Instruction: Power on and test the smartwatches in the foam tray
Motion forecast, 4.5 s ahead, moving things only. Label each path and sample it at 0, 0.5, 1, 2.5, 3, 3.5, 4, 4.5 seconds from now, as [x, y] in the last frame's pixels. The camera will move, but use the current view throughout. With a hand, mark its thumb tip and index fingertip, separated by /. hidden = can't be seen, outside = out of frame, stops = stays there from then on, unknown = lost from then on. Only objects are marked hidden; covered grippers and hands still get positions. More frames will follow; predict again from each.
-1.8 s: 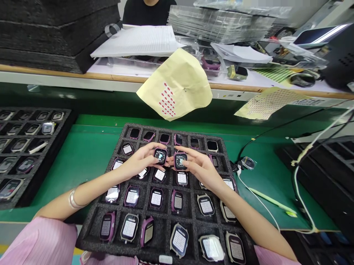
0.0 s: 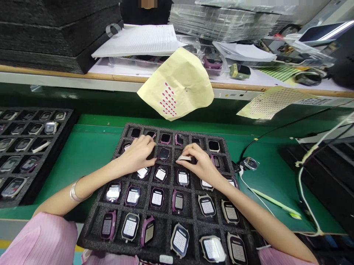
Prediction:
left hand: [157, 158]/[158, 149] [170, 150]/[167, 152] [169, 148]/[170, 146] [167, 164]/[171, 149] stops
right hand: [178, 159]/[183, 159] [186, 151]/[178, 141] [190, 160]/[182, 147] [185, 163]/[179, 150] [185, 165]/[180, 151] [184, 167]/[179, 153] [184, 164]/[179, 151] [185, 163]/[180, 151]

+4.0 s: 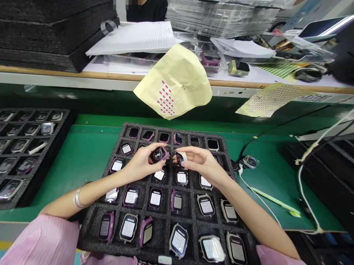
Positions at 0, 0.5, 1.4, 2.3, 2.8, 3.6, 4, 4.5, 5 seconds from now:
purple smartwatch: [159, 155] [158, 154] [160, 153] [160, 154] [164, 145] [160, 151] stops
purple smartwatch: [133, 132] [133, 132] [133, 132] [133, 132] [133, 132] [134, 131] [144, 134] [148, 143] [150, 148]
white smartwatch: [213, 144] [213, 144] [213, 144] [213, 144] [213, 144] [210, 140] [195, 138] [183, 150] [175, 151]
left hand: [163, 162]/[168, 148] [163, 162]/[168, 147] [161, 156]/[166, 141] [166, 157]/[168, 146] [168, 154]/[171, 139] [137, 132]/[135, 131] [147, 129]/[149, 129] [158, 149]/[161, 138] [159, 153]/[160, 135]
right hand: [181, 164]/[177, 151] [183, 163]/[178, 150] [185, 155]/[178, 141] [190, 154]/[180, 142] [180, 160]/[176, 145] [207, 139]/[209, 140] [194, 132]/[189, 130] [183, 148]/[175, 136] [181, 151]/[171, 138]

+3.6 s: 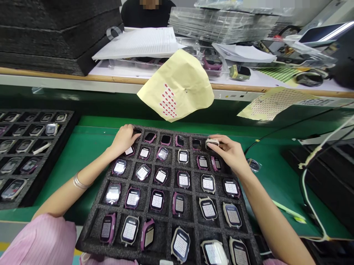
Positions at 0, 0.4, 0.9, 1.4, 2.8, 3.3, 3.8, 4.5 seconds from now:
purple smartwatch: [137, 132] [146, 136] [150, 145] [152, 150] [152, 151] [151, 148] [151, 148] [158, 149]
white smartwatch: [212, 143] [197, 141] [186, 152] [178, 153] [181, 156] [181, 156] [181, 156] [182, 153]
left hand: [140, 133]/[137, 133] [150, 131]/[151, 131] [160, 151]/[163, 140] [162, 155]/[162, 137] [159, 156]/[164, 142] [158, 154]/[161, 140] [159, 155]/[162, 141] [158, 157]/[164, 139]
right hand: [209, 142]/[211, 143] [197, 135]/[191, 132] [185, 151]/[177, 138] [184, 153]/[174, 140] [183, 161]/[178, 148] [182, 162]/[178, 150] [183, 161]/[178, 149] [188, 159]/[178, 141]

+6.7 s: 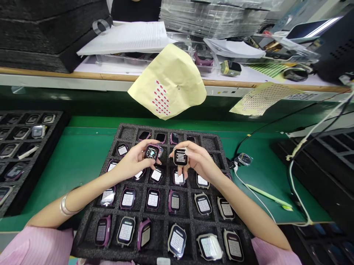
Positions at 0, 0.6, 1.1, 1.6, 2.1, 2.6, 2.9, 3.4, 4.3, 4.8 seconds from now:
white smartwatch: [180, 157] [211, 142] stops
purple smartwatch: [191, 139] [191, 139] [192, 140] [186, 138] [170, 151] [170, 154] [171, 155] [169, 156] stops
left hand: [157, 160]/[161, 143] [155, 156]/[157, 142] [154, 156]/[156, 139] [154, 154]/[157, 136] [155, 155]/[157, 140] [157, 157]/[159, 141] [158, 157]/[161, 141] [157, 158]/[160, 141] [156, 157]/[159, 143] [154, 154]/[158, 140]
right hand: [182, 153]/[177, 148] [209, 146]/[207, 137] [192, 139]/[193, 142] [189, 132]/[184, 130] [176, 153]/[168, 140] [179, 155]/[168, 143] [179, 155]/[168, 143] [176, 156]/[167, 144] [173, 157]/[166, 144] [173, 157]/[165, 145]

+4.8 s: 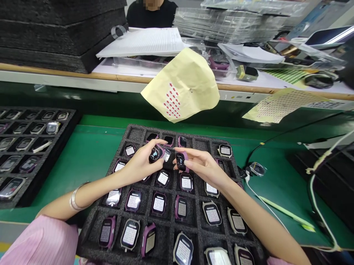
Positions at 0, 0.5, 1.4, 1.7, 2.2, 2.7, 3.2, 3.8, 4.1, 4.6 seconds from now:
purple smartwatch: [155, 154] [156, 152] [160, 154] [161, 155] [162, 157] [161, 157] [157, 154] [142, 140] [135, 135] [135, 135]
purple smartwatch: [181, 160] [181, 159] [180, 162] [181, 162] [182, 164] [183, 167] [196, 151] hidden hidden hidden
left hand: [163, 157]/[167, 143] [162, 156]/[166, 145] [160, 159]/[167, 145] [162, 163]/[169, 145] [162, 167]/[170, 149] [169, 158]/[170, 150] [163, 165]/[164, 142] [150, 138]/[148, 133] [160, 137]/[155, 136] [161, 139]/[155, 139]
right hand: [184, 161]/[175, 148] [183, 159]/[175, 146] [185, 159]/[175, 148] [184, 161]/[176, 147] [180, 164]/[176, 150] [186, 157]/[176, 152] [191, 157]/[191, 140] [185, 141]/[184, 142] [180, 146]/[183, 139] [182, 137]/[183, 134]

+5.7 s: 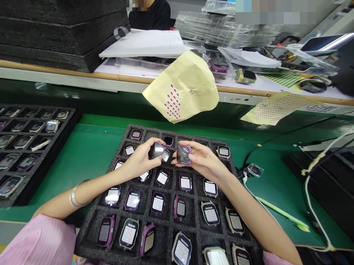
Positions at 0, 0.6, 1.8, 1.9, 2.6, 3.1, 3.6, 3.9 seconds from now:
left hand: [161, 156]/[165, 144] [163, 158]/[168, 144] [163, 157]/[167, 143] [163, 157]/[167, 142] [162, 150]/[163, 140] [165, 149]/[164, 142] [160, 153]/[165, 136] [162, 153]/[162, 137]
right hand: [188, 156]/[179, 143] [186, 158]/[179, 144] [183, 159]/[176, 145] [183, 158]/[176, 145] [183, 152]/[174, 143] [183, 150]/[175, 139] [182, 154]/[178, 140] [181, 157]/[180, 136]

